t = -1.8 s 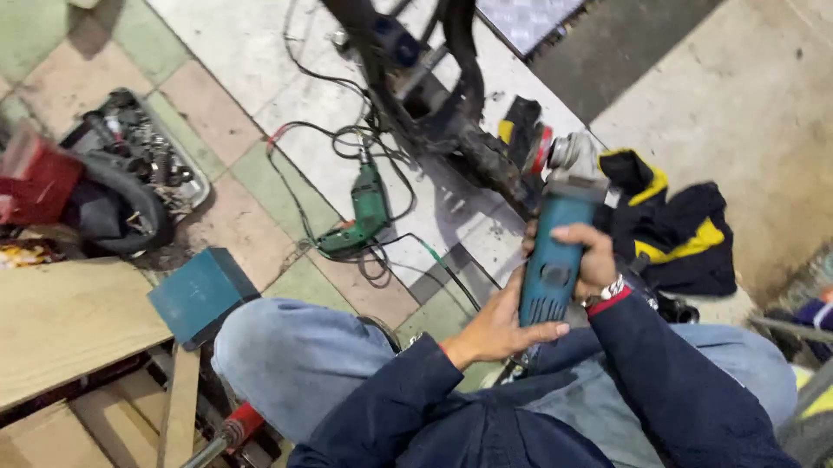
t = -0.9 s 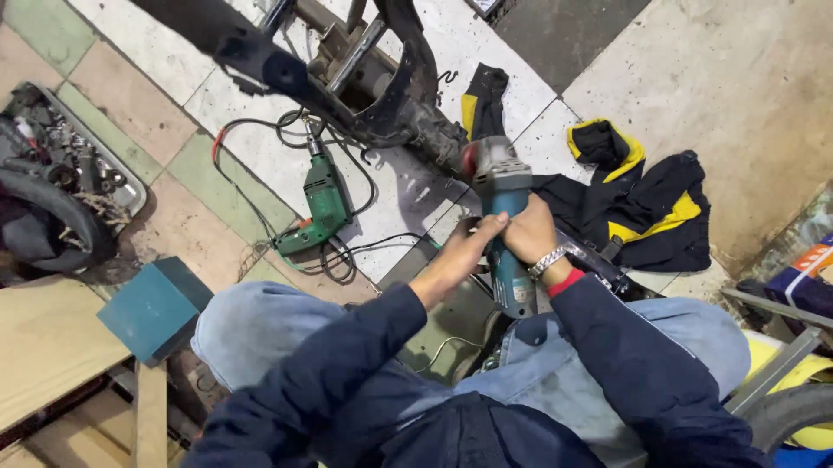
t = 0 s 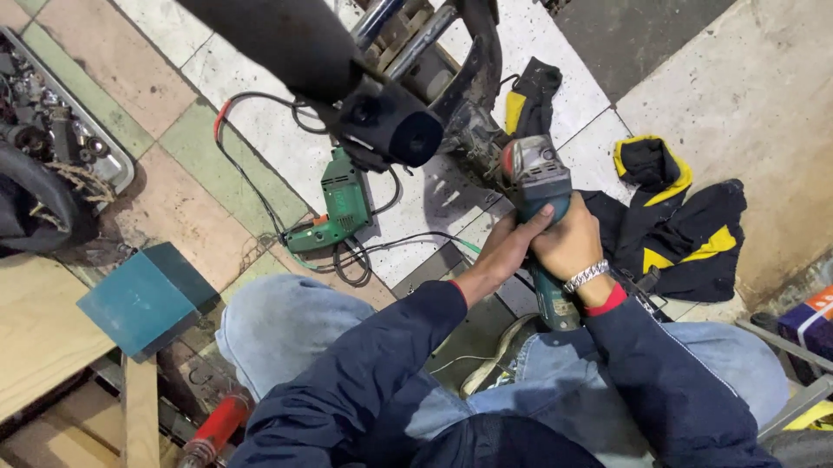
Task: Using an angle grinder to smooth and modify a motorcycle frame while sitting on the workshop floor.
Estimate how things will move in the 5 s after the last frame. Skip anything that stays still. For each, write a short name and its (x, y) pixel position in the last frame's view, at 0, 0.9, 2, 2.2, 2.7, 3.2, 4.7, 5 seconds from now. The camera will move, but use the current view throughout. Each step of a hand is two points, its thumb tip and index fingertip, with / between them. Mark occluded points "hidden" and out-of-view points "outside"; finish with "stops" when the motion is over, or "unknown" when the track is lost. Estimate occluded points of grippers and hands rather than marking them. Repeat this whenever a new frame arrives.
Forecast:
right hand: (545, 206)/(554, 205) (538, 204)/(542, 201) (535, 203)/(545, 207) (549, 196)/(560, 196) (546, 201)/(568, 183) (552, 198)/(565, 196) stops

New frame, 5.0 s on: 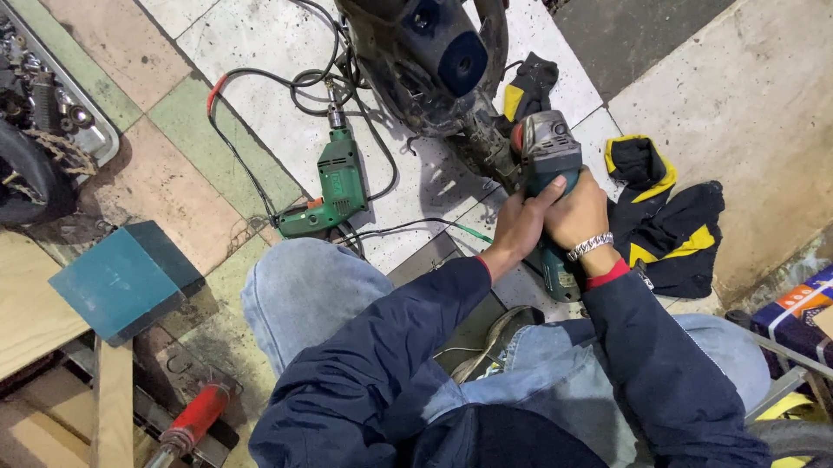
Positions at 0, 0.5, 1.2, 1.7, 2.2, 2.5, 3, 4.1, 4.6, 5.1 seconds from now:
teal angle grinder with red wire cup brush: (553, 189) (552, 186) (550, 184) (547, 189) (542, 197) (541, 199) (545, 212) (545, 201) (544, 201) (550, 205)
left hand: (573, 178)/(548, 188) (576, 177)/(553, 189) (569, 175)/(549, 183) (564, 180)/(540, 185) (556, 190)/(535, 192) (556, 193)/(536, 195) (561, 209)/(540, 219) (559, 191)/(536, 207) (554, 192)/(537, 209) (563, 194)/(547, 215)
right hand: (554, 181)/(564, 181) (550, 181)/(565, 177) (548, 180)/(563, 176) (542, 189)/(568, 174) (544, 194)/(560, 182) (543, 196)/(561, 183) (538, 212)/(558, 203) (546, 189)/(558, 194) (542, 191)/(555, 194) (549, 193)/(562, 197)

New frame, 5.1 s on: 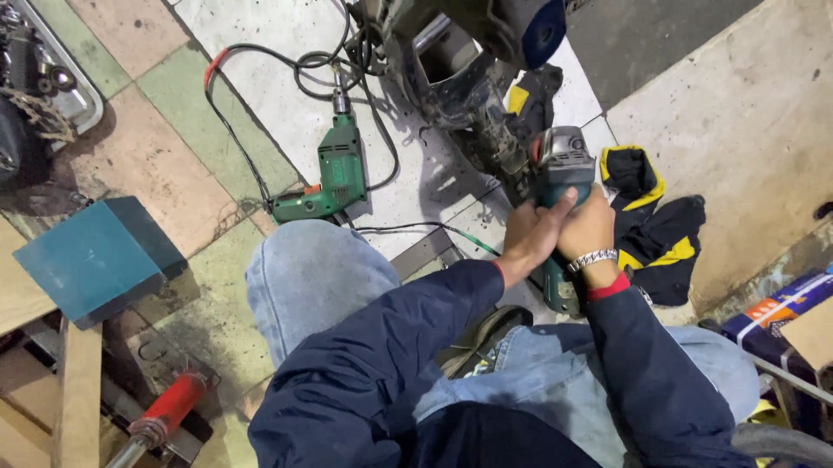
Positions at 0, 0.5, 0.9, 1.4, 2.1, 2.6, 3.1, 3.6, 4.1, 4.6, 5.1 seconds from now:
teal angle grinder with red wire cup brush: (565, 203) (572, 220) (544, 248) (528, 241) (530, 244) (520, 244) (506, 242) (504, 237) (502, 235) (575, 245) (547, 213)
left hand: (585, 193)/(560, 213) (597, 214)/(555, 216) (586, 249)/(531, 236) (572, 250)/(522, 237) (564, 253)/(517, 239) (554, 250)/(510, 239) (540, 248)/(499, 236) (531, 247)/(493, 234) (527, 246)/(488, 232) (622, 255)/(559, 226) (579, 225)/(536, 207)
right hand: (564, 191)/(575, 196) (573, 217)/(585, 214) (529, 248)/(554, 236) (525, 245)/(515, 247) (538, 242)/(522, 244) (523, 240)/(515, 240) (516, 242)/(503, 239) (513, 244)/(499, 234) (509, 241)/(497, 235) (547, 240)/(552, 235) (529, 211)/(531, 205)

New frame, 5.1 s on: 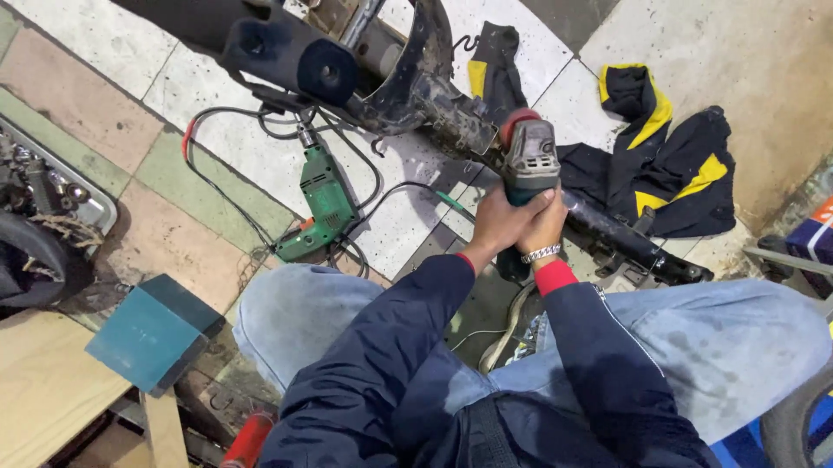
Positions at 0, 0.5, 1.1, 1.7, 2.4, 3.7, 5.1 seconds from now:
teal angle grinder with red wire cup brush: (527, 192) (520, 197) (514, 204) (482, 198) (442, 187) (435, 172) (515, 224)
left hand: (552, 197)/(516, 190) (546, 205)/(508, 198) (540, 210)/(500, 210) (513, 207)/(473, 204) (470, 193)/(433, 164) (461, 183)/(429, 151) (530, 225)/(502, 217)
right hand: (511, 196)/(515, 189) (507, 202)/(507, 194) (511, 201)/(508, 191) (499, 200)/(491, 189) (436, 182)/(442, 183) (414, 171)/(418, 169) (510, 220)/(517, 218)

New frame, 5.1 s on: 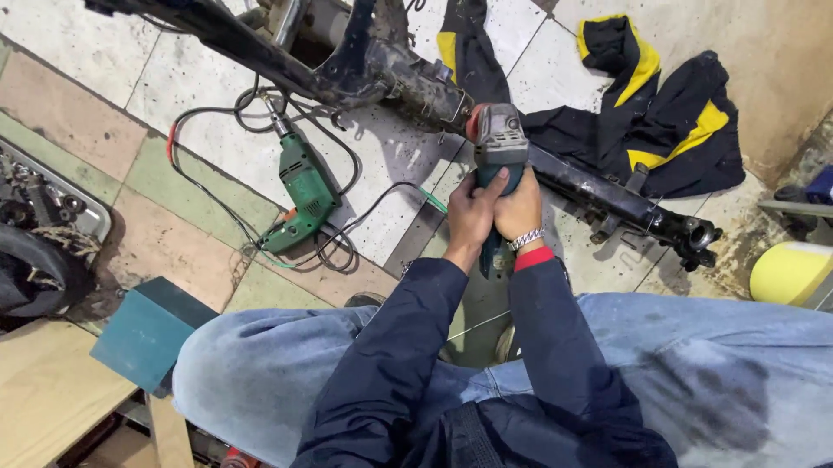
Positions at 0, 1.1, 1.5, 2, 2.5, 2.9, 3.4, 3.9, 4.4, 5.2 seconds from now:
teal angle grinder with red wire cup brush: (500, 175) (423, 185) (412, 187) (418, 186) (396, 179) (397, 175) (400, 168) (401, 163) (384, 176) (372, 172)
left hand: (511, 172)/(488, 172) (430, 181)/(406, 178) (419, 193)/(393, 177) (426, 192)/(398, 173) (413, 184)/(373, 170) (417, 179)/(373, 166) (419, 167)/(377, 160) (412, 146)/(402, 157) (374, 163)/(365, 178) (349, 157)/(356, 171)
right hand: (493, 172)/(503, 171) (427, 183)/(428, 183) (411, 192)/(407, 183) (418, 189)/(418, 182) (405, 188)/(396, 181) (412, 180)/(396, 183) (409, 163)/(397, 162) (402, 163)/(413, 150) (392, 186)/(408, 147) (385, 178)/(393, 145)

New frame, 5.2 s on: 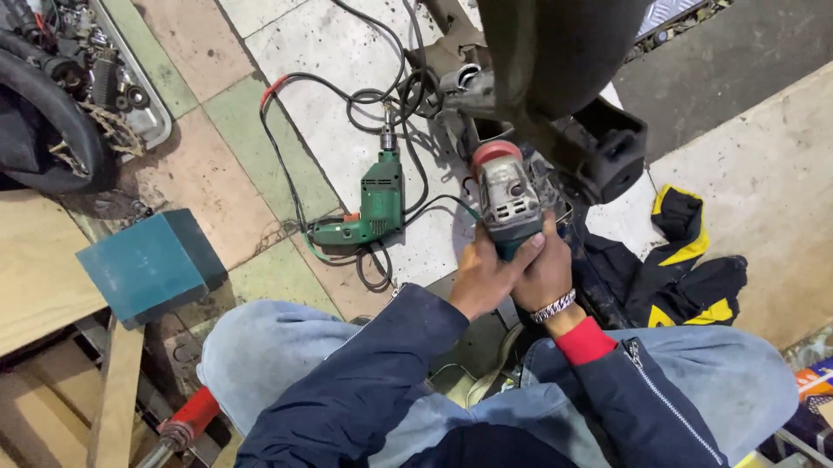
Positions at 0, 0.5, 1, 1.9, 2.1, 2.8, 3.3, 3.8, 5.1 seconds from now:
teal angle grinder with red wire cup brush: (515, 231) (514, 232) (516, 229) (512, 216) (514, 216) (513, 212) (521, 207) (507, 215) (518, 194)
left hand: (549, 230)/(493, 219) (545, 230)/(490, 219) (542, 226)/(489, 216) (549, 219)/(491, 202) (549, 215)/(490, 197) (551, 217)/(480, 195) (565, 225)/(487, 191) (541, 231)/(483, 210) (553, 202)/(491, 184)
right hand: (516, 240)/(533, 212) (511, 236)/(536, 207) (527, 229)/(532, 199) (516, 220)/(520, 194) (516, 218)/(524, 193) (520, 212)/(532, 178) (495, 216)/(529, 192) (519, 211)/(515, 195) (527, 177)/(527, 174)

